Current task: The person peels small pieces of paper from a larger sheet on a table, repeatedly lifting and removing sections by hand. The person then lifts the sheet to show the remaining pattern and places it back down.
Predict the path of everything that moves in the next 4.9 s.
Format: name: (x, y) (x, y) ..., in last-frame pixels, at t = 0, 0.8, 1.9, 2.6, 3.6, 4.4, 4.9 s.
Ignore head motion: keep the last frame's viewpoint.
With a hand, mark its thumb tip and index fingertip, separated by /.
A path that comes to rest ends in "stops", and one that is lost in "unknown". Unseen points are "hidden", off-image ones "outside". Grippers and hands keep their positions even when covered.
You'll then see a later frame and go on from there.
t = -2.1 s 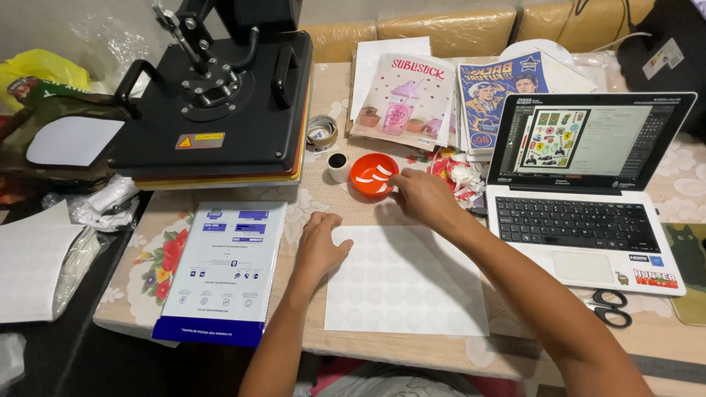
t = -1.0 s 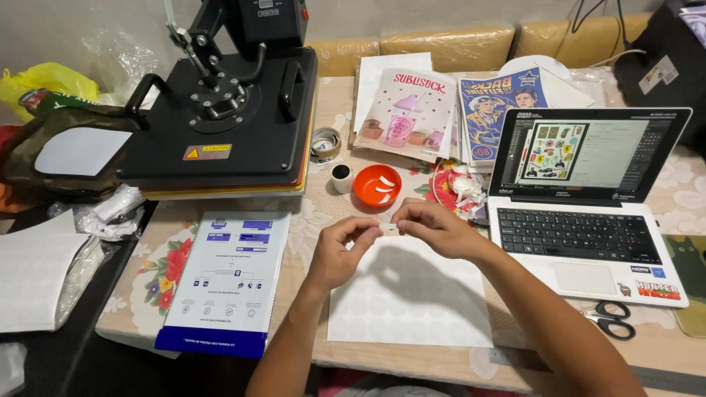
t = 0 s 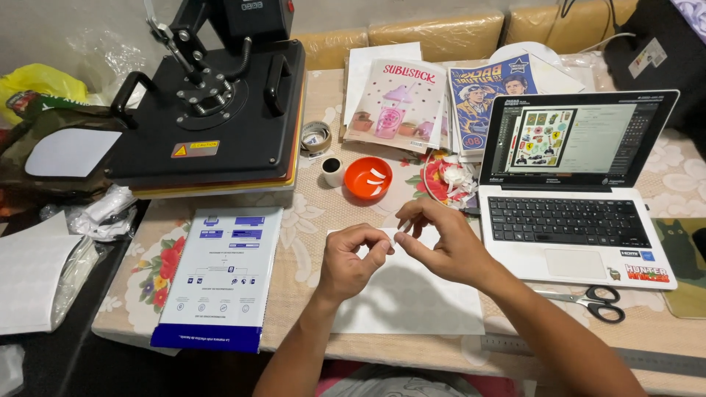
white sheet with faint circle pattern: (406, 289) (406, 289) (400, 282) (400, 275) (401, 238) (409, 240) (411, 235)
small white paper strip: (393, 239) (410, 237) (437, 297) (457, 243) hidden (388, 175) (392, 182)
left hand: (389, 241)/(392, 247) (405, 237)/(403, 244) (355, 243)/(347, 235) (350, 279)/(351, 231) (349, 222)/(349, 212) (357, 214)/(361, 212) (363, 208)/(361, 217)
right hand: (401, 237)/(400, 222) (416, 239)/(415, 235) (450, 293)/(452, 283) (467, 245)/(454, 235) (516, 221)/(477, 209) (401, 169)/(387, 153) (401, 186)/(386, 167)

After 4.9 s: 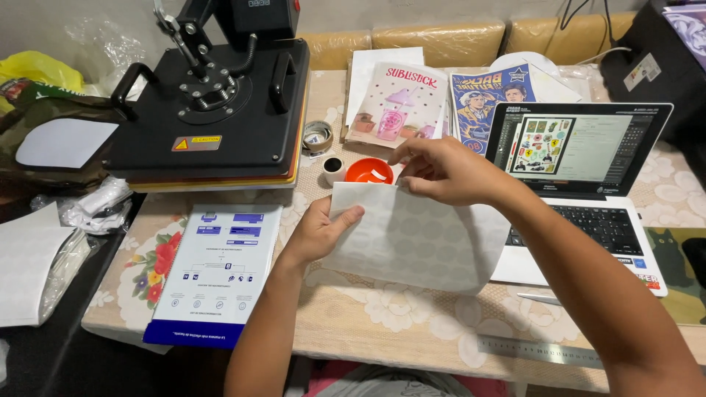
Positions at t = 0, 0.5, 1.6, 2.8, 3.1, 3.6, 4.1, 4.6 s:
white sheet with faint circle pattern: (415, 234) (419, 238) (443, 278) (443, 265) (425, 256) (392, 278) (387, 276) (395, 284)
left hand: (368, 206)/(365, 215) (368, 211)/(367, 224) (371, 232)/(374, 243) (381, 234)/(381, 247) (352, 229)/(362, 219) (326, 243)/(326, 234) (348, 230)/(332, 200) (382, 181)/(377, 176)
right hand: (406, 185)/(392, 166) (411, 209)/(399, 186) (431, 238)/(411, 230) (420, 226)/(412, 211) (474, 235)/(478, 229) (467, 264)/(472, 222) (427, 275)/(432, 242) (421, 268)/(434, 242)

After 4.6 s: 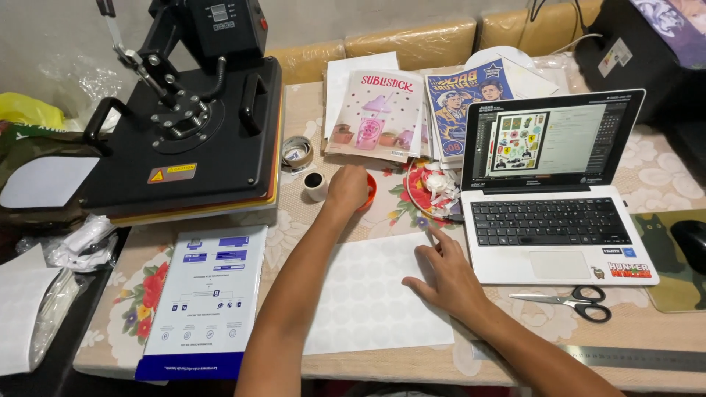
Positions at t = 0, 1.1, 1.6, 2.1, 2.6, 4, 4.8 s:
small white paper strip: hidden (383, 231) (385, 246) (385, 254) (389, 253) (436, 265) (418, 241)
left hand: (365, 190)/(359, 185) (381, 234)/(395, 234) (385, 254)/(392, 248) (385, 260)/(389, 254) (386, 255)/(387, 255) (357, 271)/(361, 243) (369, 263)/(381, 241)
right hand: (406, 277)/(418, 249) (398, 238)/(386, 234) (399, 249)/(388, 252) (401, 253)/(388, 260) (393, 259)/(389, 254) (441, 261)/(430, 260) (426, 234)/(424, 225)

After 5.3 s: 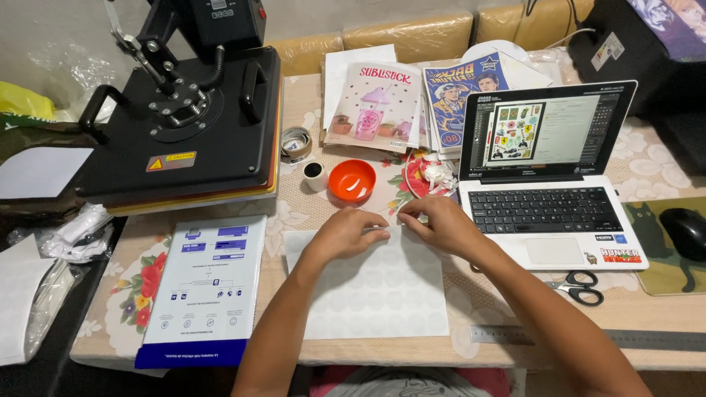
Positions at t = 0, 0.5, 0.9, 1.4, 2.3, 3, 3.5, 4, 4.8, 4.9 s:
white sheet with faint circle pattern: (370, 283) (370, 283) (370, 283) (370, 283) (369, 287) (368, 287) (372, 285) (372, 277) (366, 263) (367, 259)
left hand: (384, 235)/(387, 229) (388, 237)/(392, 231) (395, 236)/(394, 234) (394, 236)/(394, 234) (391, 241)/(393, 237) (392, 241)/(394, 236) (352, 244)/(362, 229) (336, 239)/(341, 225) (331, 226)/(329, 221) (329, 224)/(329, 218)
right hand: (403, 219)/(399, 216) (402, 223)/(398, 224) (402, 227)/(396, 229) (406, 222)/(401, 229) (398, 235)/(400, 232) (402, 240)/(403, 239) (406, 235)/(408, 238) (407, 226)/(408, 230) (437, 263)/(436, 262) (437, 260)/(435, 259)

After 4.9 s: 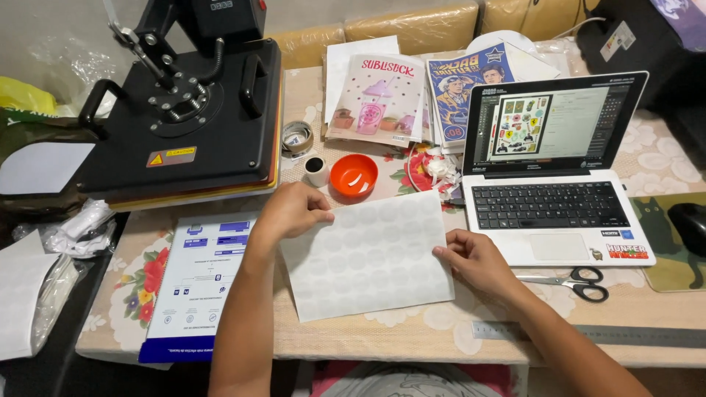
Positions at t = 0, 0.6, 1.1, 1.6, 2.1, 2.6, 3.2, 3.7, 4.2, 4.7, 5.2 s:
white sheet with faint circle pattern: (367, 256) (383, 228) (400, 233) (394, 241) (393, 236) (400, 240) (388, 235) (386, 232) (377, 227) (388, 238) (393, 237)
left hand: (329, 220)/(329, 214) (329, 211)/(329, 201) (349, 234)/(345, 229) (360, 245)/(349, 203) (358, 241)/(339, 195) (366, 249)/(336, 205) (351, 244)/(320, 202) (345, 241)/(317, 197) (336, 237)/(310, 193) (348, 244)/(326, 198) (352, 236)/(344, 203)
right hand: (439, 256)/(436, 255) (468, 213)/(467, 206) (443, 237)/(448, 218) (445, 245)/(448, 222) (439, 258)/(453, 216) (435, 260)/(460, 214) (449, 282)/(446, 245) (451, 247)/(442, 254) (442, 248)/(440, 248) (446, 202)/(446, 202) (446, 206)/(450, 205)

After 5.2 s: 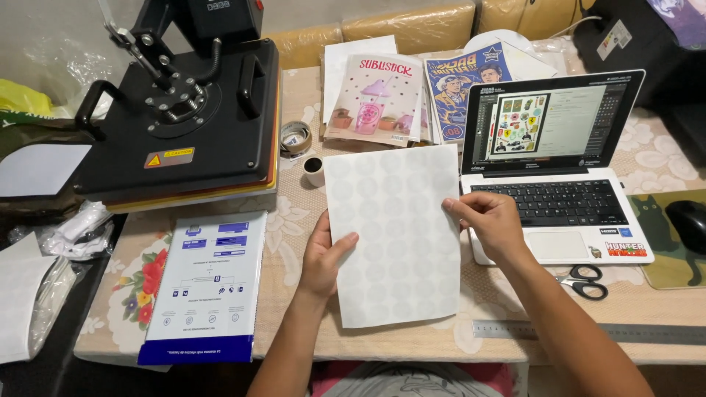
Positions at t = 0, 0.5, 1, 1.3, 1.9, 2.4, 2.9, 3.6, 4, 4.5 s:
white sheet with faint circle pattern: (394, 235) (393, 212) (384, 170) (378, 193) (312, 237) outside outside outside (6, 272) (6, 272)
white and blue paper package: (206, 286) (206, 286) (206, 286) (206, 286) (206, 286) (206, 286) (206, 286) (206, 286) (215, 273) (204, 260)
left hand: (353, 235)/(344, 202) (339, 187)/(345, 185) (347, 197)/(332, 158) (344, 218)/(327, 168) (291, 285)/(286, 266) outside (4, 317)/outside (39, 288)/outside (279, 272)/(263, 249) (252, 259)/(244, 239)
right hand: (446, 204)/(450, 203) (456, 198)/(448, 195) (447, 211)/(443, 206) (444, 206)/(439, 205) (419, 264)/(412, 265) (408, 286)/(400, 284) (404, 292)/(397, 290) (401, 301)/(392, 299) (435, 307)/(428, 306) (479, 314)/(473, 313)

